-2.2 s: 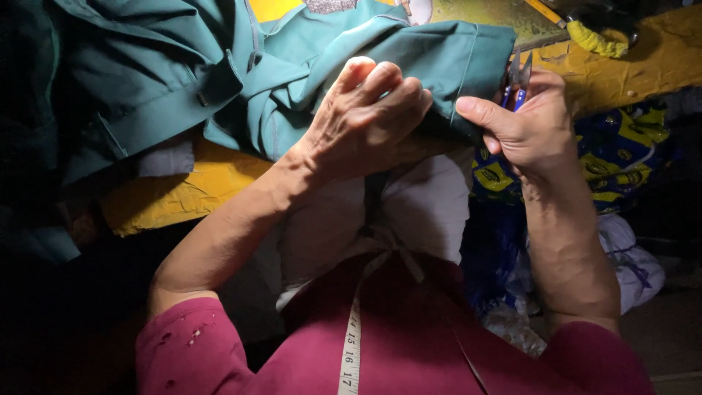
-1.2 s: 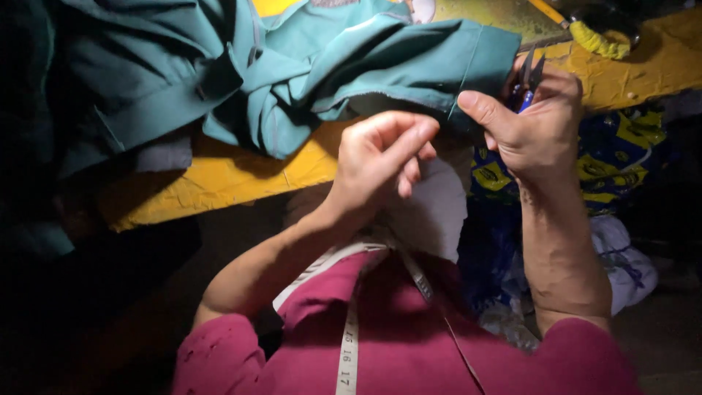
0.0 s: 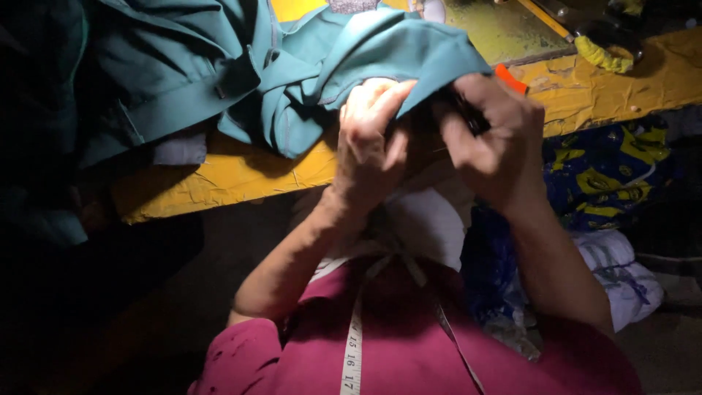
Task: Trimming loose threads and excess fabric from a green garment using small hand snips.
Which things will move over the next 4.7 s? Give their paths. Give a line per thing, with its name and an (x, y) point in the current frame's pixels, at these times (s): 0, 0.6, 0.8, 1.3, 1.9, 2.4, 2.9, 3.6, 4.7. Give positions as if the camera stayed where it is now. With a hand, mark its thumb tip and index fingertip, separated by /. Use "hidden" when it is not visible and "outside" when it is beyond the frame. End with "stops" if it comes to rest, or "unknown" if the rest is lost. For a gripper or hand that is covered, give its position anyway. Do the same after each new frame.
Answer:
teal green trousers: (313, 64) (298, 50) (299, 50) (301, 50) (300, 50) (300, 51) (282, 49) stops
small blue-handled thread snips: (472, 114) (473, 35) (457, 51) (450, 76) (448, 78) (447, 77) (442, 79) (440, 61) hidden
left hand: (398, 122)/(414, 90) (384, 42)/(410, 37) (379, 39)/(406, 37) (410, 71)/(413, 50) (407, 70)/(411, 47) (406, 70)/(412, 50) (391, 55)/(375, 15) (397, 64)/(388, 33) (397, 65)/(386, 44)
right hand: (443, 101)/(452, 115) (433, 45)/(430, 39) (470, 37)/(451, 49) (427, 68)/(422, 46) (430, 71)/(423, 53) (428, 72)/(419, 54) (411, 77)/(412, 61) (411, 47)/(437, 76) (413, 59)/(424, 76)

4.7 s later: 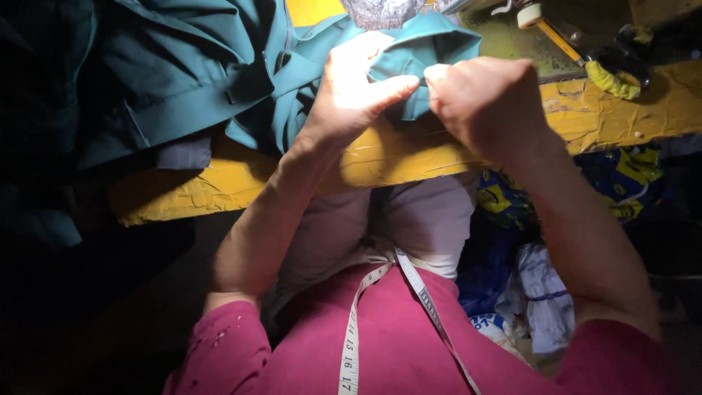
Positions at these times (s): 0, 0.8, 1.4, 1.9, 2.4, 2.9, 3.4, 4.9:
teal green trousers: (303, 64) (302, 66) (302, 70) (321, 75) (343, 72) (353, 73) (345, 72) (341, 69)
small blue-handled thread snips: hidden (460, 94) (507, 101) (563, 135) (548, 120) (531, 113) (513, 107) (453, 123)
left hand: (418, 82)/(408, 60) (424, 98)/(399, 73) (410, 119)/(388, 101) (408, 93)/(413, 85) (447, 113)/(440, 133) (460, 99)/(439, 147) (449, 98)/(438, 143) (442, 92)/(413, 145)
right hand: (433, 77)/(443, 94) (437, 85)/(435, 94) (479, 95)/(481, 85) (536, 106)/(525, 107) (495, 122)/(515, 147) (497, 116)/(502, 117) (480, 113)/(469, 113) (456, 108)/(467, 113)

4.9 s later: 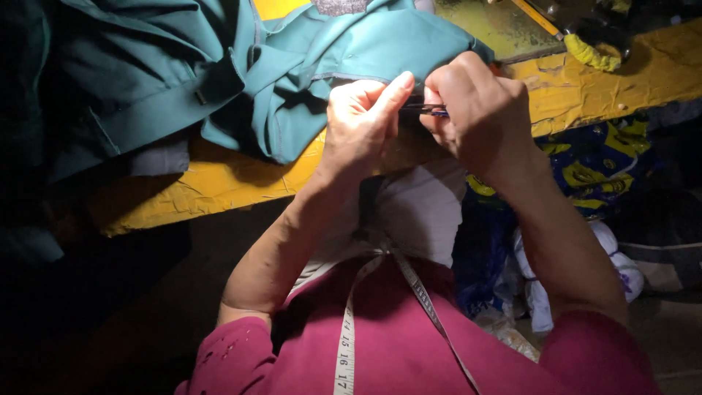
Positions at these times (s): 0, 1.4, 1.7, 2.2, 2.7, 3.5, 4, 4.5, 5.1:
teal green trousers: (307, 60) (347, 92) (350, 93) (364, 92) (358, 65) (251, 45) (264, 52) (270, 56) (276, 59)
small blue-handled thread snips: (428, 109) (638, 184) (623, 191) (478, 172) (429, 96) (413, 120) (401, 138) (445, 135) (439, 66)
left hand: (411, 77)/(387, 134) (323, 120)/(320, 113) (332, 115)/(334, 119) (336, 95)/(334, 106) (342, 71)/(334, 80) (345, 25)/(345, 55) (378, 59)/(372, 74) (394, 82)/(380, 99) (397, 91)/(390, 110)
right hand: (430, 93)/(441, 97) (635, 175)/(620, 153) (613, 184)/(604, 159) (441, 148)/(444, 144) (408, 118)/(414, 116) (416, 99)/(399, 98) (417, 120)/(403, 102) (405, 122)/(411, 111) (419, 79)/(416, 90)

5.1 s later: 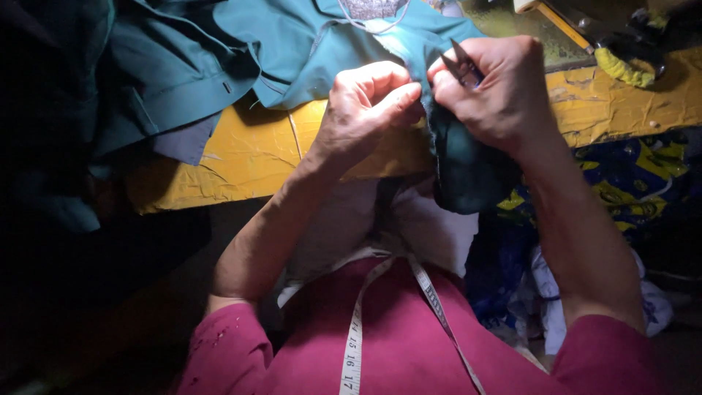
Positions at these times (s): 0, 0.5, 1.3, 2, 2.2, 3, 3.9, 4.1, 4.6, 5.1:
teal green trousers: (307, 53) (307, 57) (310, 57) (301, 57) (302, 64) (309, 81) (319, 84) (329, 66) (336, 63) (341, 66)
small blue-handled thread snips: (463, 67) (431, 105) (429, 107) hidden hidden hidden hidden (455, 66) stops
left hand: (420, 89)/(411, 107) (414, 99)/(401, 119) (408, 105)/(400, 118) (400, 143)/(391, 158) (392, 147)/(383, 155) (383, 162)/(383, 178) (367, 166)/(375, 137) (354, 81)/(356, 76) (402, 93)/(397, 88) (406, 107)/(393, 113)
right hand: (442, 80)/(439, 90) (434, 109)/(445, 101) (420, 116)/(445, 99) (412, 139)/(421, 138) (480, 97)/(467, 100) (451, 75)/(451, 96) (410, 105)/(427, 130) (429, 56)/(442, 82) stops

